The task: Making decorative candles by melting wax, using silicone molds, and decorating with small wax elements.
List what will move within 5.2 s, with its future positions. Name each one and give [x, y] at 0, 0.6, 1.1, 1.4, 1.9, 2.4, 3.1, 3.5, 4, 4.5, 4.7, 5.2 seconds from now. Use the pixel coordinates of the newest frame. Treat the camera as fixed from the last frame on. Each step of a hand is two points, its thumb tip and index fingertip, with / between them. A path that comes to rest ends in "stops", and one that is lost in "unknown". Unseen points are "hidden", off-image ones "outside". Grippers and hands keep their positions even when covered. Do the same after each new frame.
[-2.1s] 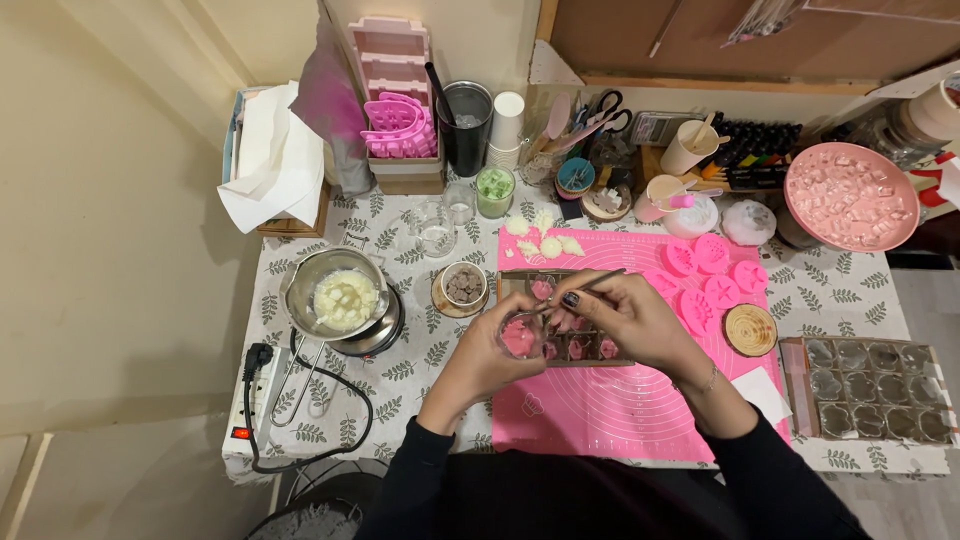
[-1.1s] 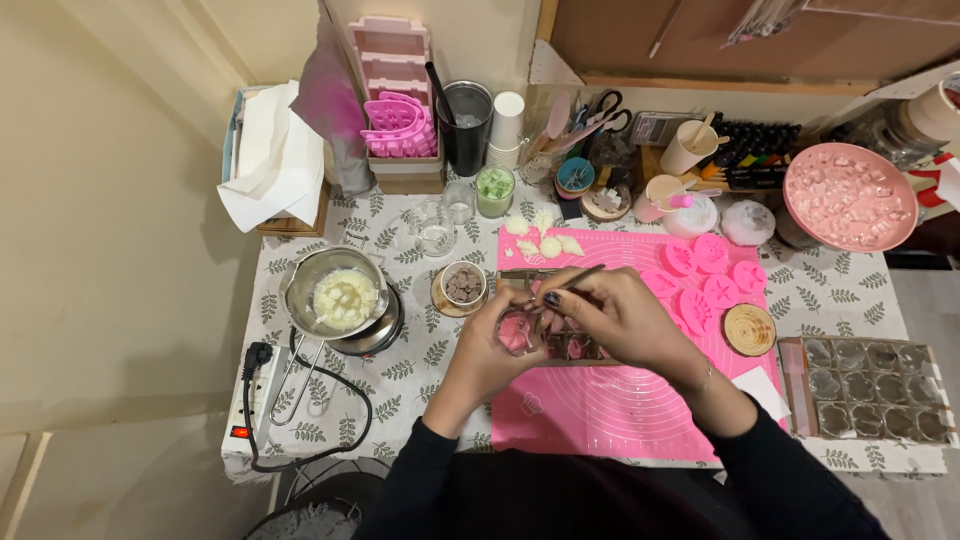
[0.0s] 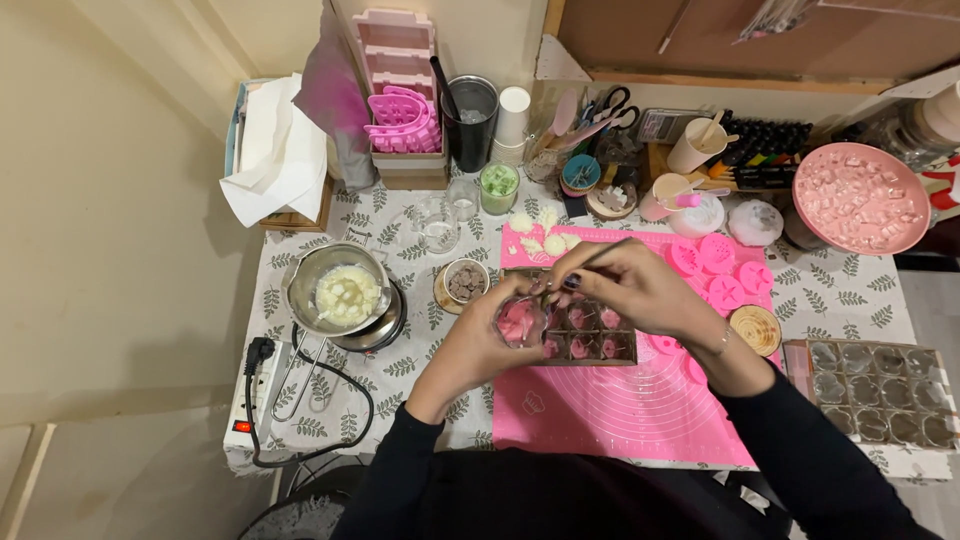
small glass with pink wax: [519, 321] [513, 311] [522, 328] [501, 308] [515, 328] [509, 290] [508, 287] [505, 281] [502, 269] [502, 280] stops
metal spoon: [567, 276] [541, 307] [563, 279] [532, 301] [542, 304] [531, 293] [543, 277] [566, 293] [525, 274] [527, 271] [529, 273] [523, 277]
left hand: [551, 354]/[539, 296] [549, 336]/[531, 295] [542, 364]/[545, 318] [535, 336]/[526, 295] [538, 360]/[539, 314] [543, 318]/[526, 275] [545, 327]/[536, 283] [540, 302]/[518, 259] [533, 286]/[502, 238] [532, 282]/[498, 251] [536, 278]/[501, 248] [526, 273]/[483, 254]
right hand: [570, 286]/[551, 292] [562, 318]/[548, 306] [562, 292]/[542, 296] [556, 301]/[535, 299] [565, 301]/[540, 295] [568, 339]/[543, 316] [582, 304]/[556, 295] [575, 310]/[543, 287] [568, 306]/[545, 264] [579, 323]/[552, 275] [560, 322]/[556, 297] [548, 313]/[538, 272]

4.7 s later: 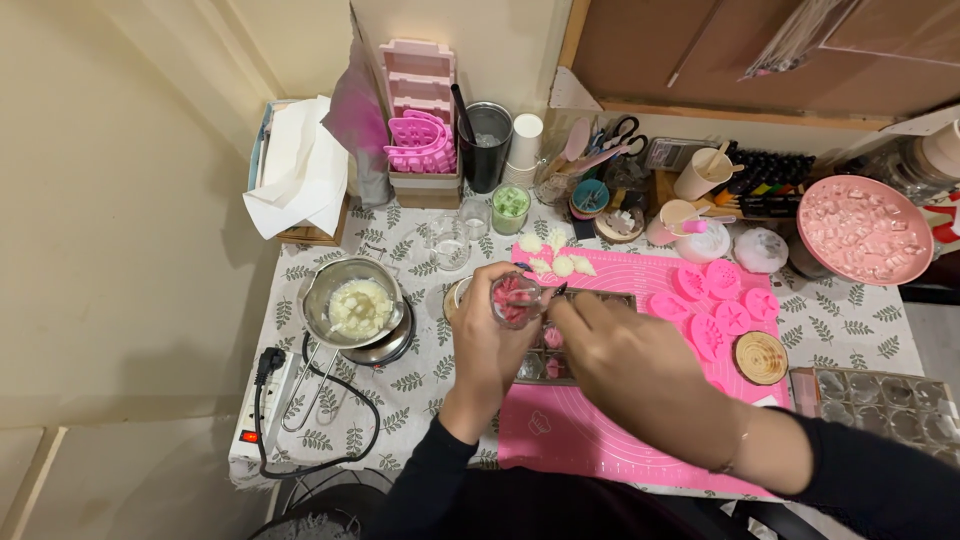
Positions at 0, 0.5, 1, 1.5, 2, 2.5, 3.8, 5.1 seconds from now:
small glass with pink wax: [514, 300] [513, 299] [494, 287] [447, 301] [463, 303] [463, 305] [478, 300] [497, 300]
metal spoon: [542, 295] [535, 299] [530, 297] [524, 284] [502, 307] [504, 312] [500, 298] [515, 290]
left hand: [547, 300]/[514, 270] [538, 295]/[496, 275] [519, 282]/[477, 259] [465, 315]/[438, 282] [472, 316]/[456, 289] [473, 315]/[453, 291] [503, 317]/[474, 274] [519, 310]/[493, 272]
right hand: [570, 344]/[567, 319] [559, 334]/[550, 295] [555, 326]/[552, 306] [540, 292]/[530, 285] [516, 311]/[506, 301] [514, 316]/[508, 309] [520, 327]/[518, 319] [547, 349]/[536, 296]

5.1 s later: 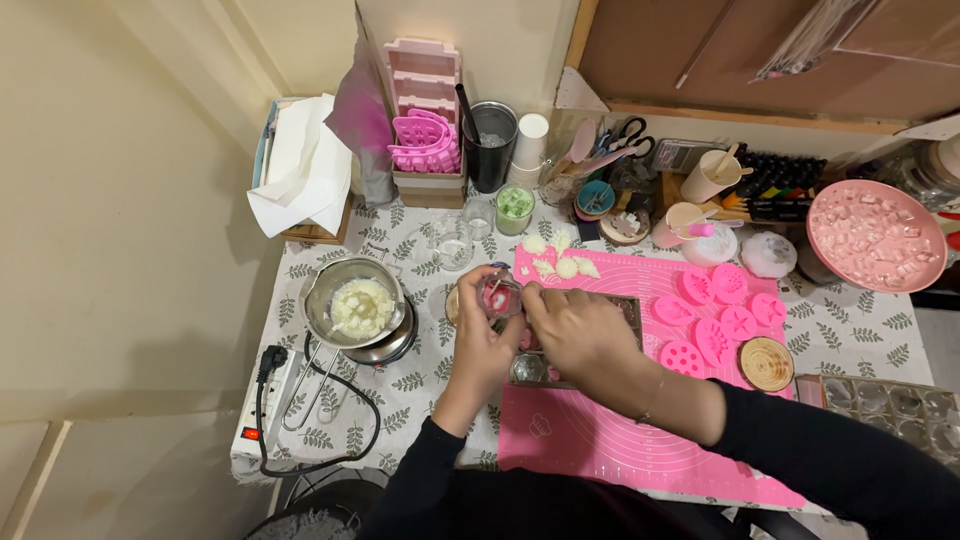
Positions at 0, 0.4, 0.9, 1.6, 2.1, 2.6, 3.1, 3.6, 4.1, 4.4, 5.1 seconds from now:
metal spoon: [516, 288] [504, 283] [512, 296] [511, 293] [499, 284] [504, 292] [505, 299] [499, 298] [500, 293] [507, 300] [514, 302]
left hand: [520, 308]/[494, 269] [516, 312]/[501, 271] [522, 333]/[508, 292] [510, 304]/[490, 277] [508, 294]/[484, 273] [511, 303]/[489, 279] [510, 313]/[485, 286] [510, 311]/[486, 288] [509, 303]/[487, 282] [506, 318]/[487, 286] [513, 318]/[494, 286]
right hand: [547, 348]/[537, 294] [543, 310]/[541, 281] [533, 313]/[529, 299] [537, 319]/[531, 310] [523, 320]/[530, 298] [527, 329]/[528, 314] [526, 315]/[526, 318] [520, 329]/[528, 318] [520, 328]/[525, 315] [527, 316]/[521, 320] [529, 308]/[528, 317]

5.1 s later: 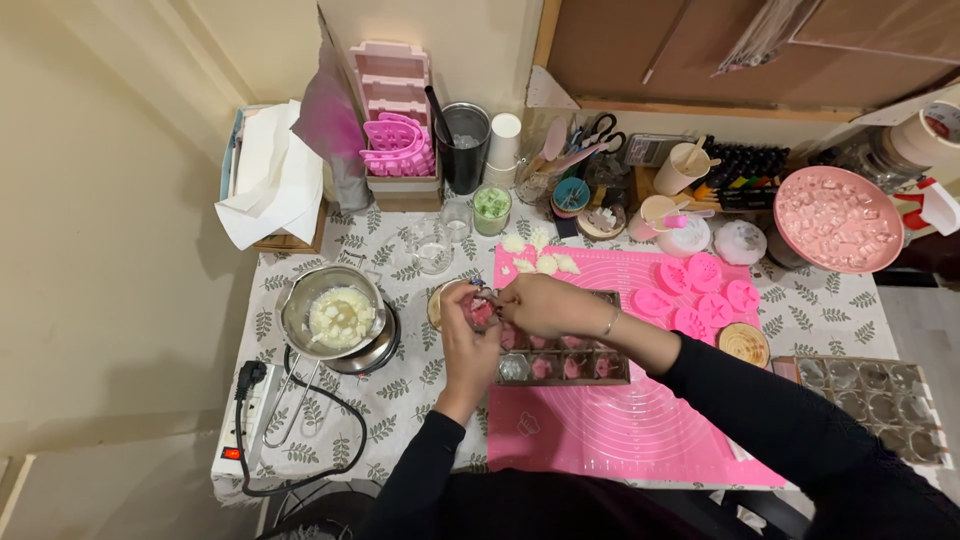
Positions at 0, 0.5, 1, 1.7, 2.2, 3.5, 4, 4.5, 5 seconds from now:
small glass with pink wax: [480, 309] [483, 307] [484, 317] [495, 324] [492, 310] [461, 363] [459, 375] stops
left hand: [493, 317]/[473, 286] [507, 315]/[486, 288] [502, 337]/[493, 295] [504, 345]/[501, 299] [502, 329]/[494, 289] [476, 375]/[459, 339] [472, 387]/[451, 354] [466, 318]/[473, 319] [464, 331]/[467, 329]
right hand: [508, 306]/[508, 316] [516, 326]/[521, 313] [532, 323]/[507, 297] [542, 332]/[497, 296] [533, 317]/[525, 297] [499, 310]/[497, 321] [487, 318]/[491, 320] stops

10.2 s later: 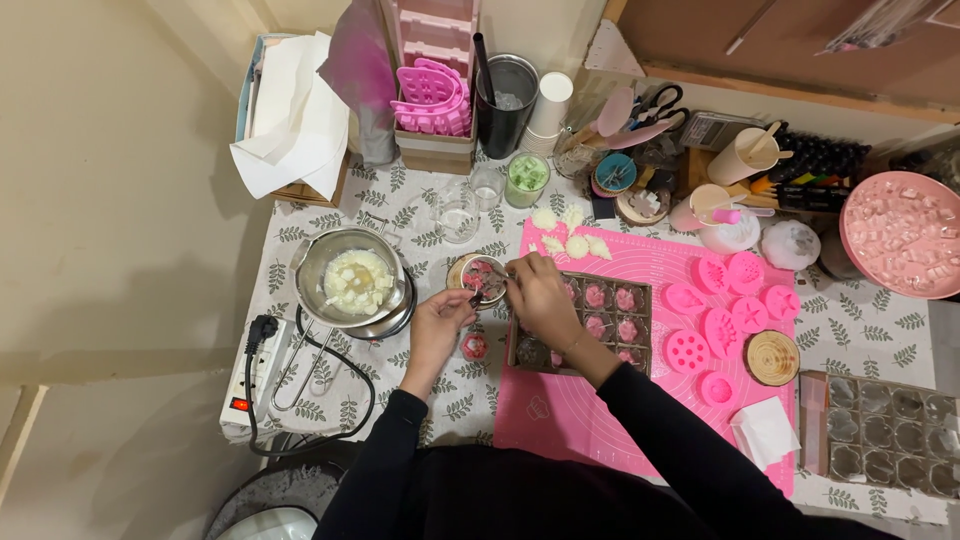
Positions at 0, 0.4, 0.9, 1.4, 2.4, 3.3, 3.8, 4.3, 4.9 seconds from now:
left hand: [471, 303]/[475, 292] [471, 304]/[476, 291] [471, 305]/[476, 291] [469, 303]/[474, 293] [469, 301]/[473, 290] [467, 297]/[472, 291] [474, 287]/[474, 276] [455, 289]/[461, 283] [458, 285]/[465, 279]
right hand: [509, 283]/[509, 270] [495, 289]/[490, 278] [493, 289]/[489, 281] [490, 289]/[485, 281] [492, 284]/[486, 276] [490, 281]/[486, 279] [490, 281]/[489, 278] [779, 146]/[790, 137] [680, 138]/[682, 131]

